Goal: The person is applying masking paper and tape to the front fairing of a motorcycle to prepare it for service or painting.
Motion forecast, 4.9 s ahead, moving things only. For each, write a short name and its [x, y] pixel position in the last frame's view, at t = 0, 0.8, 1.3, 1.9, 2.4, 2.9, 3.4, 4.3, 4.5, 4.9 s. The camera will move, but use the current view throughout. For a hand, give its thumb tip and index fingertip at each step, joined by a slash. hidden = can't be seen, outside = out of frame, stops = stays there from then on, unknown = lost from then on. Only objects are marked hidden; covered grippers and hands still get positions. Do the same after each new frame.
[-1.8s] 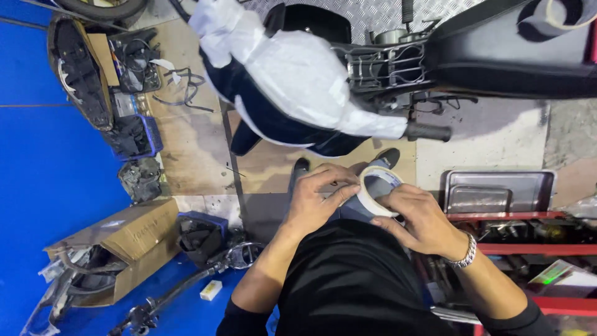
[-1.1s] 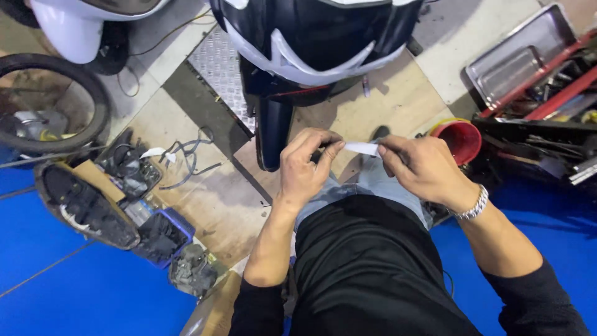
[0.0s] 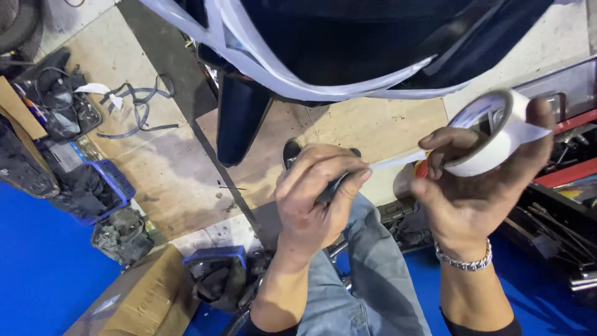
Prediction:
narrow masking tape roll: [487, 133] [486, 122] [487, 127] [428, 188] [454, 185] [521, 220] [516, 199] [466, 225] [465, 234] [473, 236]
narrow masking tape strip: [396, 161] [369, 117] [365, 117] [376, 125] [376, 125] [376, 125] [376, 125] hidden hidden hidden
small masking tape piece: hidden hidden hidden hidden hidden [324, 157] [363, 148] [401, 129] hidden hidden
left hand: [370, 175]/[363, 164] [343, 130]/[291, 123] [337, 123]/[252, 115] [402, 223]/[401, 208] [388, 217]/[386, 208] [325, 160]/[321, 153] [359, 151]/[305, 133] [399, 122]/[265, 176] [412, 120]/[289, 142] [387, 126]/[322, 154]
right hand: [405, 177]/[543, 115] [411, 106]/[513, 116] [410, 100]/[513, 116] [397, 220]/[428, 170] [410, 211]/[405, 197] [468, 263]/[473, 259] [494, 232]/[487, 223] [446, 251]/[451, 249] [440, 257]/[448, 256] [449, 258]/[456, 257]

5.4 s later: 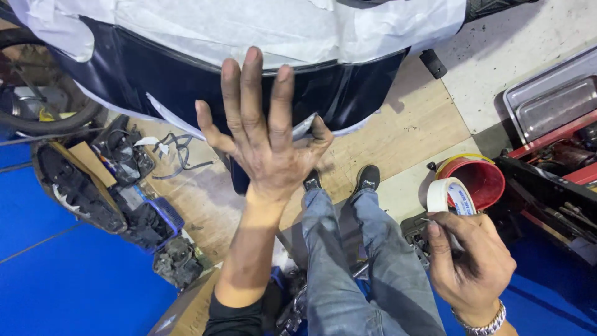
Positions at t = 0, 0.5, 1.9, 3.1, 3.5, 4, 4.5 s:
narrow masking tape roll: [451, 201] [447, 200] [311, 234] [313, 227] [252, 193] [264, 193] [268, 199]
narrow masking tape strip: hidden hidden hidden [118, 219] [221, 176] [234, 160] [237, 161]
left hand: [320, 104]/[286, 67] [317, 127]/[280, 89] [291, 248]/[286, 244] [69, 235]/[58, 227] [183, 183]/[183, 176] [209, 155]/[168, 134] [211, 158]/[173, 140]
right hand: [431, 225]/[436, 219] [425, 221]/[432, 218] [306, 268]/[303, 235] [321, 219]/[321, 206] [223, 186]/[259, 172] [241, 165]/[277, 177] [242, 169]/[280, 183]

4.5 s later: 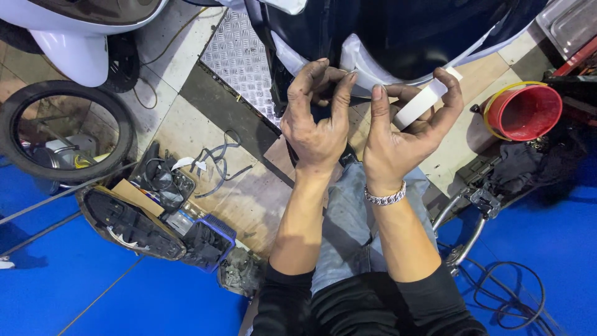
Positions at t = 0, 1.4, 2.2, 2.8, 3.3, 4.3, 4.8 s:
narrow masking tape roll: [423, 102] [381, 162] [351, 185] [326, 190] [354, 163] [397, 164] [553, 81]
narrow masking tape strip: [364, 86] [329, 99] hidden hidden hidden hidden hidden
small masking tape piece: hidden hidden [327, 178] [321, 180] [302, 98] hidden hidden
left hand: [352, 79]/[322, 63] [314, 96]/[299, 74] [324, 185]/[305, 156] [324, 179]/[320, 178] [299, 101]/[287, 89] [333, 90]/[272, 86] [469, 107]/[458, 97]
right hand: [377, 88]/[442, 73] [376, 157]/[385, 130] [336, 180]/[335, 181] [321, 185]/[325, 185] [363, 159]/[365, 156] [396, 154]/[393, 137] [503, 96]/[530, 49]

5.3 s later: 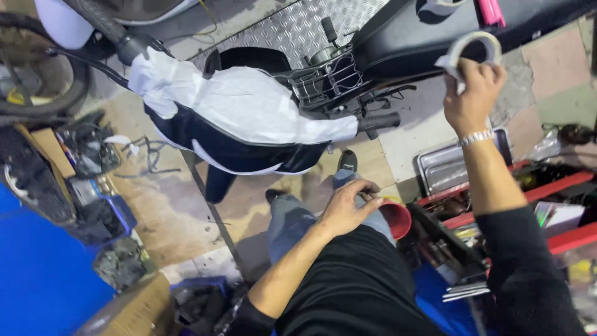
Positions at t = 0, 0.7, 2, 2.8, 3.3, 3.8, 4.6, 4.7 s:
narrow masking tape roll: [474, 56] [420, 33] [420, 33] [420, 33] hidden hidden hidden hidden
wide masking tape roll: [442, 6] outside [330, 279] [331, 214] [328, 201] [339, 183] [325, 186] [325, 186]
wide masking tape strip: hidden hidden [306, 255] hidden hidden [307, 172] stops
left hand: [379, 203]/[376, 191] [385, 182]/[379, 174] [315, 263]/[279, 224] [321, 207]/[318, 202] [319, 186]/[319, 185] [306, 170]/[305, 164] [307, 170]/[294, 160] [308, 171]/[297, 164]
right hand: [452, 76]/[456, 62] [460, 27]/[458, 8] [335, 259]/[334, 251] [335, 198]/[330, 190] [331, 175]/[323, 166] [359, 143]/[345, 140] [325, 130]/[328, 113] [316, 169]/[316, 153]

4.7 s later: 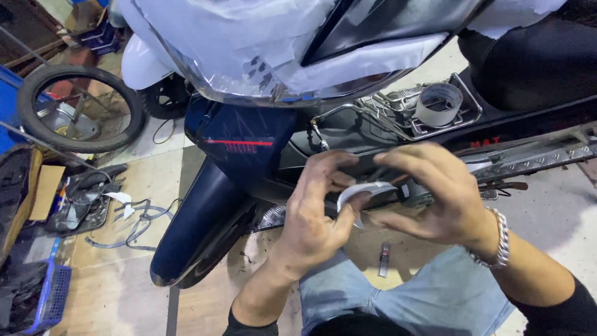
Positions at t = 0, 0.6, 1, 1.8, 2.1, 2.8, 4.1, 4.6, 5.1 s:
wide masking tape strip: [359, 193] [356, 112] [352, 105] [361, 105] [362, 101] [337, 88] [331, 87] stops
left hand: [365, 194]/[347, 156] [332, 130]/[287, 94] [332, 122]/[280, 104] [337, 122]/[283, 112] [329, 123]/[276, 118] [306, 120]/[252, 118] [310, 115]/[261, 121] [312, 116]/[264, 117] [324, 113]/[279, 118]
right hand: [380, 206]/[390, 159] [380, 108]/[468, 43] [384, 92]/[477, 51] [399, 84]/[481, 54] [393, 64]/[483, 18] [359, 86]/outside [367, 88]/[405, 2] [371, 85]/[437, 8] [339, 95]/[347, 69]

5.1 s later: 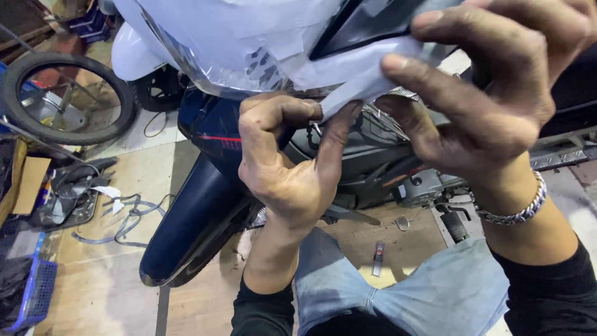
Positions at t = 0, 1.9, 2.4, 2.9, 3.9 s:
wide masking tape strip: [366, 82] [348, 95] [376, 74] [409, 49] [409, 49]
left hand: [350, 108]/[305, 110] [288, 119]/[271, 111] [362, 124]/[357, 97] [365, 112]/[339, 73] [444, 224]/[449, 207]
right hand: [366, 90]/[379, 63] [372, 93]/[421, 33] [440, 72]/[449, 30] [468, 136]/[473, 114] [451, 229]/[459, 207]

